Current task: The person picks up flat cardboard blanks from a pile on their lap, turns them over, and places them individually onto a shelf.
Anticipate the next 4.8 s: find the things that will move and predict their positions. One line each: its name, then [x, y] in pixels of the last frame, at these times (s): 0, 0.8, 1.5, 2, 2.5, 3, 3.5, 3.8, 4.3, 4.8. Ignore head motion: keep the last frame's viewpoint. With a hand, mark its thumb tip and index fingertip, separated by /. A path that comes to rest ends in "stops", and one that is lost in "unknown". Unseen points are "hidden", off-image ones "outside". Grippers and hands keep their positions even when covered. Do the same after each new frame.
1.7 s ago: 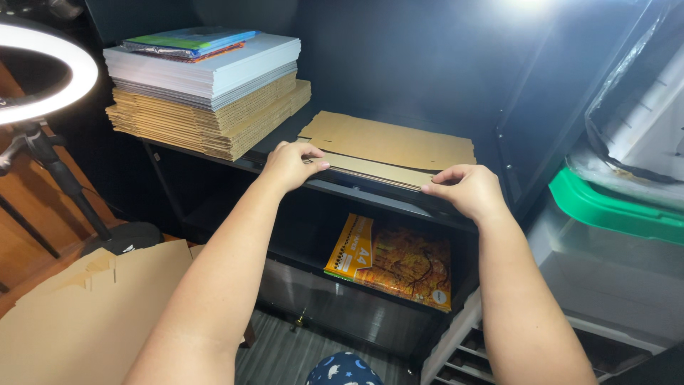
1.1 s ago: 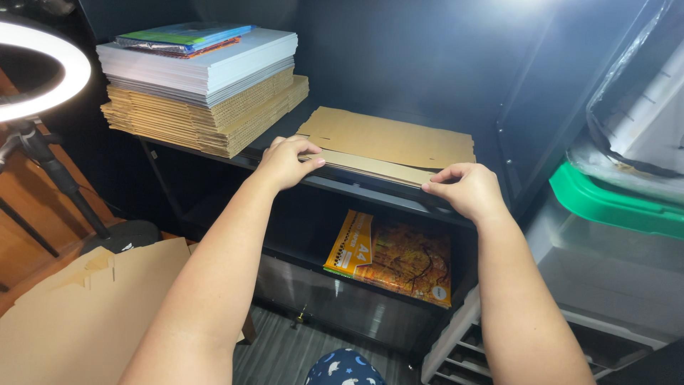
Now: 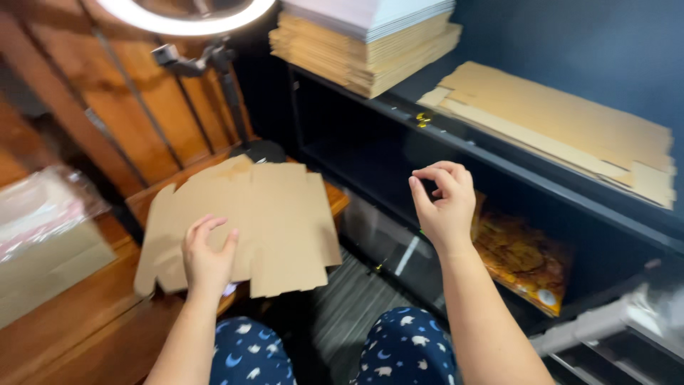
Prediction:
brown cardboard box blank: [244, 227] [226, 230] [220, 228] [217, 226] [217, 223] [221, 217] [263, 205] [280, 211] [287, 210] [291, 203]
left hand: [236, 234]/[224, 222] [152, 289]/[129, 284] [147, 287]/[121, 281] [142, 282]/[115, 273] [137, 262]/[102, 254] [205, 242]/[190, 225] [257, 227]/[248, 212] [269, 238]/[255, 223] [269, 224]/[263, 220] [267, 212]/[259, 205]
right hand: [414, 180]/[415, 174] [256, 255]/[256, 235] [254, 258]/[258, 240] [254, 256]/[257, 238] [255, 255]/[257, 238] [259, 254]/[260, 240] [247, 274]/[263, 239] [280, 234]/[291, 223] [293, 245]/[290, 250] [276, 278]/[279, 293]

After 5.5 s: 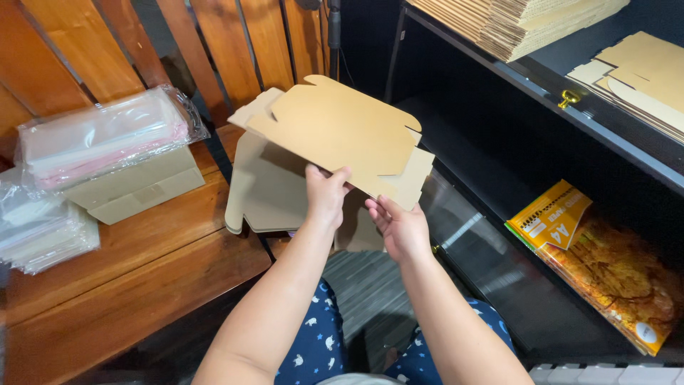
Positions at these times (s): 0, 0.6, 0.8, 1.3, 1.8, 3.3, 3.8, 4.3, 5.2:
brown cardboard box blank: [337, 137] [335, 170] [343, 167] [389, 127] outside outside outside outside outside
left hand: [348, 165]/[330, 159] [265, 185]/[260, 187] [267, 188]/[249, 183] [274, 174]/[243, 155] [484, 99]/[468, 54] [617, 68]/[606, 45] [618, 72]/[610, 70] [628, 86]/[610, 72] [601, 92]/[580, 69]
right hand: [380, 195]/[391, 192] [406, 204]/[413, 198] [415, 202]/[422, 195] [497, 191]/[517, 174] outside outside outside outside outside

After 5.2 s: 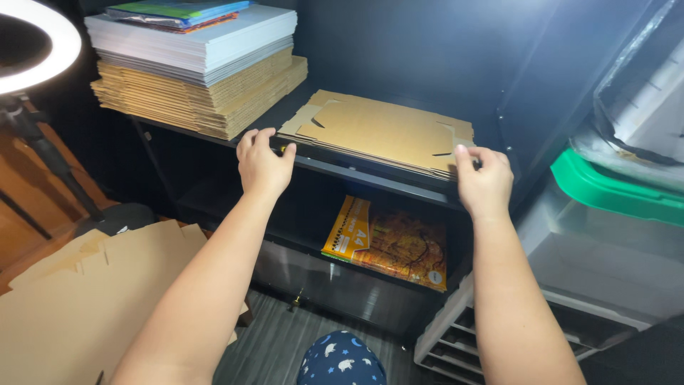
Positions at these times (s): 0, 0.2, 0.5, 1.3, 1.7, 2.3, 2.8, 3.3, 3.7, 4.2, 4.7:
brown cardboard box blank: [107, 305] [107, 305] [107, 305] [56, 346] [43, 352] [40, 353] [25, 359] [13, 354] [20, 349] [91, 315] [139, 296]
left hand: [292, 147]/[273, 134] [271, 178]/[253, 161] [174, 272]/[154, 260] outside outside outside outside outside outside [111, 321]/[105, 306] [134, 322]/[120, 317]
right hand: [461, 151]/[469, 154] [466, 152]/[469, 150] [388, 169]/[389, 167] [113, 370]/[106, 338] [105, 374]/[111, 341] [107, 374]/[113, 341] [105, 374]/[112, 341] outside/[107, 338] outside/[105, 340] [242, 235]/[213, 244] [270, 246]/[230, 261]

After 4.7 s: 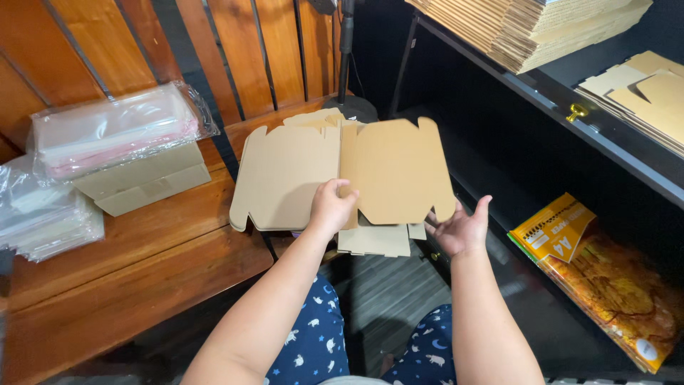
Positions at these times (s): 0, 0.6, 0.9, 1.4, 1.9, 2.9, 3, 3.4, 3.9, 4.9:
brown cardboard box blank: [390, 178] [390, 182] [395, 166] [377, 151] [345, 189] [350, 176] [359, 169] [511, 152] outside outside
left hand: [357, 193]/[347, 185] [360, 199]/[347, 177] [358, 188]/[344, 164] [294, 150]/[328, 146] [293, 200]/[285, 191] [289, 200]/[283, 186] [291, 193]/[284, 179] [382, 173]/[370, 146] [647, 100]/[623, 66] [664, 123]/[657, 92]
right hand: [491, 195]/[443, 188] [434, 198]/[443, 191] [433, 196]/[442, 189] [441, 185]/[435, 174] [412, 212]/[428, 193] [419, 202]/[423, 196] [434, 202]/[440, 195] [607, 215]/[641, 193] outside outside

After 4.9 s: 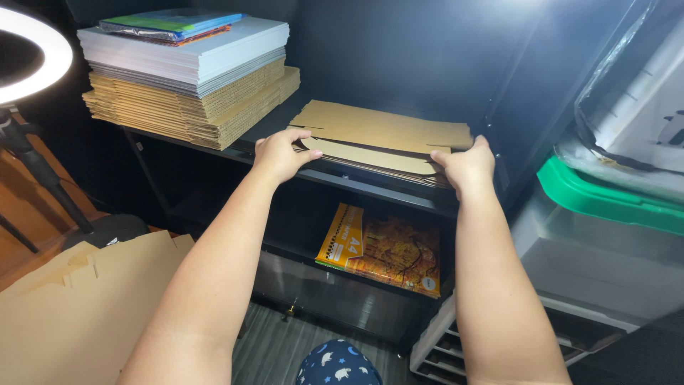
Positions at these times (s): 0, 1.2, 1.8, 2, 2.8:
brown cardboard box blank: [379, 134] [375, 133] [376, 133] [376, 133] [367, 152]
left hand: [320, 154]/[309, 134] [314, 151]/[313, 144] [312, 149]/[313, 145] [311, 150]/[312, 146] [93, 349]/[66, 340]
right hand: [431, 152]/[475, 137] [412, 174]/[424, 168] [415, 175]/[426, 170] [415, 175]/[425, 171] [248, 243]/[251, 229]

